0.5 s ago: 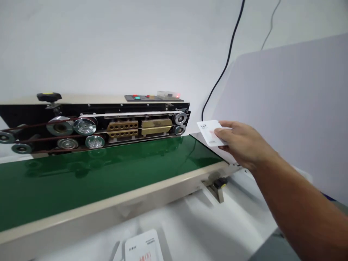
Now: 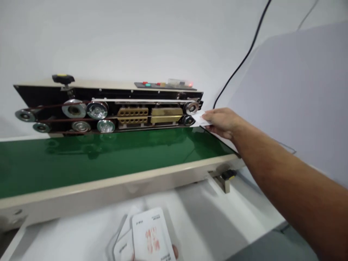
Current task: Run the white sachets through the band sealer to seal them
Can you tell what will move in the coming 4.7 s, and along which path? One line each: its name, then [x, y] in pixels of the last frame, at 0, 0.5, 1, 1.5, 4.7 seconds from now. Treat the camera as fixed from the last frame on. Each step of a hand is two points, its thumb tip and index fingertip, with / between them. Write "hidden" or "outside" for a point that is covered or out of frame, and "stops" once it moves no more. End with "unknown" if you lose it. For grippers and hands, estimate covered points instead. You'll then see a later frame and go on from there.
white sachet with red print: [201, 119] [173, 142] stops
white sachet with red print: hidden [139, 243] [161, 218] [167, 233] [184, 130]
white sachet with red print: hidden hidden outside outside [151, 249]
right hand: [198, 114]/[199, 118] [165, 200]/[171, 177] [161, 228]/[168, 186] [178, 230]/[164, 225] [180, 183]/[185, 166]

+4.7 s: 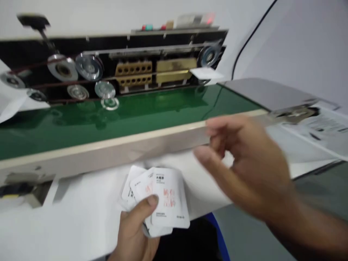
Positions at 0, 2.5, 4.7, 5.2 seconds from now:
white sachet with red print: [169, 197] [212, 76] [128, 89] [128, 89]
white sachet with red print: hidden [170, 203] [251, 112] [242, 69]
left hand: [154, 194]/[146, 170] [159, 196]/[156, 177] unknown
right hand: [198, 140]/[204, 122] [219, 64]/[229, 54] [248, 106]/[254, 92] [247, 62]/[248, 62]

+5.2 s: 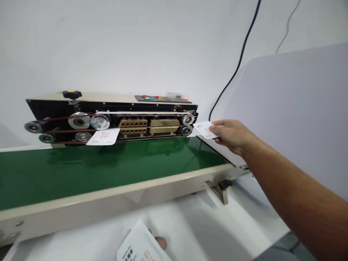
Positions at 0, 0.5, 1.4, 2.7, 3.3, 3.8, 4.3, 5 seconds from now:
white sachet with red print: [206, 130] [188, 131] [162, 137] [162, 137] [162, 137] [162, 137] [162, 137] hidden
white sachet with red print: hidden hidden [158, 224] [220, 171] [191, 154] [173, 144] stops
right hand: [208, 127]/[208, 127] [192, 131]/[196, 127] [155, 231]/[158, 228] [221, 171]/[229, 164] unknown

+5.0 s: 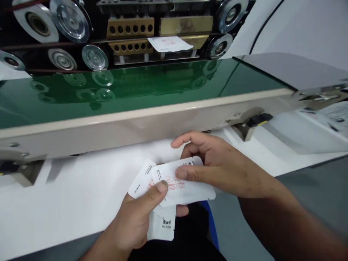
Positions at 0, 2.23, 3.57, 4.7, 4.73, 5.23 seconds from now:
white sachet with red print: [182, 183] [83, 50] stops
white sachet with red print: hidden [163, 180] [220, 127] [233, 41] stops
stack of white sachets: [155, 203] [158, 195] [166, 193] [164, 185] [162, 183] [156, 171]
left hand: [167, 178]/[175, 174] [156, 165]/[167, 168] [164, 170]/[163, 171] [152, 162]/[155, 162] [150, 161]/[154, 161] [143, 160]/[154, 162]

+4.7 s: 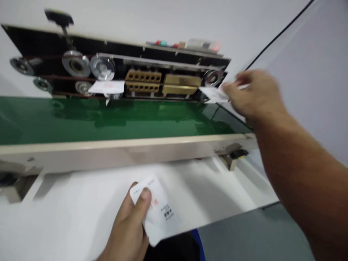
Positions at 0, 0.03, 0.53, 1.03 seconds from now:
stack of white sachets: [156, 208] [154, 205] [150, 193] [160, 185]
left hand: [147, 183]/[148, 183] [145, 182]/[148, 183] [139, 181]/[149, 184] [148, 187]/[154, 175]
right hand: [219, 88]/[224, 83] [220, 89]/[224, 85] [156, 202]/[159, 198] [168, 184]/[171, 176]

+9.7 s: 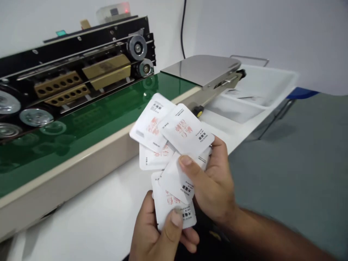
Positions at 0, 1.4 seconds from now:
bunch of white sachets: [172, 156] [135, 184]
left hand: [179, 203]/[174, 194] [124, 193]/[107, 178]
right hand: [183, 152]/[199, 135] [146, 188]/[135, 171]

